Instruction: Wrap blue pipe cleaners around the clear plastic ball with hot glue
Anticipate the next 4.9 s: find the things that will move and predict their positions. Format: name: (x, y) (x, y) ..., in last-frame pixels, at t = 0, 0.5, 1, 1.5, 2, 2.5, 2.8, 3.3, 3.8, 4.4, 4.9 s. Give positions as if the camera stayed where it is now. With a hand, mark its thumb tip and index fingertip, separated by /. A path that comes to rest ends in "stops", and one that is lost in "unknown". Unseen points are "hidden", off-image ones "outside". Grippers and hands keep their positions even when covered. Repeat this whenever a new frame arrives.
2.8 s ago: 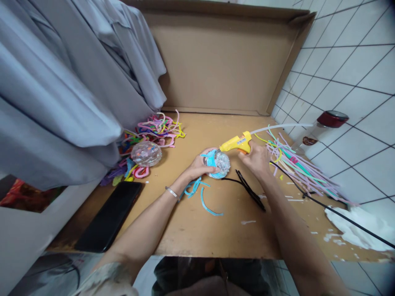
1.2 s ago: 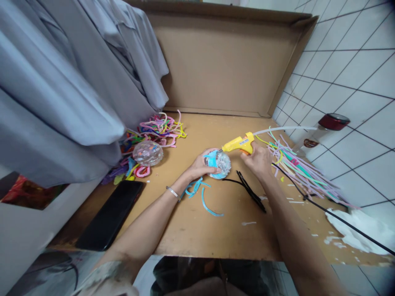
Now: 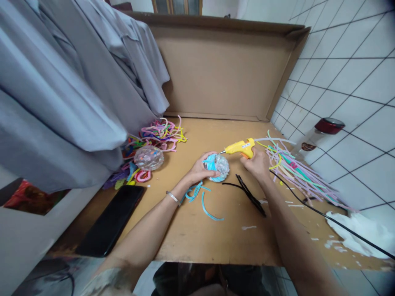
yellow hot glue gun: (241, 147) (251, 149) (243, 156) (247, 158) stops
right hand: (242, 156)/(245, 155) (248, 154)/(256, 156) (245, 156)/(248, 154) (227, 158)/(225, 158) (226, 161)/(223, 161) (224, 163)/(219, 162) stops

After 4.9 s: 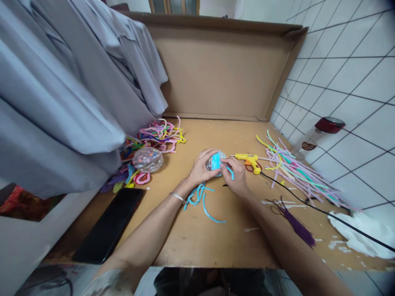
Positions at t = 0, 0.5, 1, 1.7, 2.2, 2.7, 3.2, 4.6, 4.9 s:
left hand: (221, 170)/(219, 152) (221, 169)/(220, 154) (220, 169)/(220, 155) (223, 178)/(221, 154) (223, 176)/(222, 154) (220, 174)/(219, 155) (221, 174)/(220, 155) (221, 170)/(218, 153) (222, 170)/(219, 154)
right hand: (223, 166)/(218, 163) (223, 166)/(219, 164) (223, 166)/(219, 163) (223, 165)/(220, 163) (223, 165)/(220, 162) (220, 164)/(219, 161) (225, 165)/(220, 165) (217, 167)/(224, 179) (218, 170)/(222, 182)

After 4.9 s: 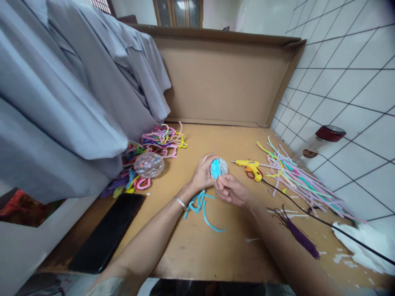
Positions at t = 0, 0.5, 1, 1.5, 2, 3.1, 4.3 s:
clear plastic ball wrapped with blue pipe cleaners: (218, 169) (215, 168) (218, 172) (218, 173) (221, 176) (223, 177) (220, 174)
left hand: (223, 177)/(220, 160) (220, 178)/(216, 158) (221, 183)/(221, 162) (221, 186)/(222, 163) (222, 191)/(225, 170) (222, 191)/(229, 176) (222, 187)/(223, 169)
right hand: (219, 178)/(222, 190) (216, 197)/(220, 198) (227, 168)/(223, 163) (225, 167)/(222, 157) (237, 159)/(231, 154) (239, 159)/(229, 157) (237, 160)/(227, 158)

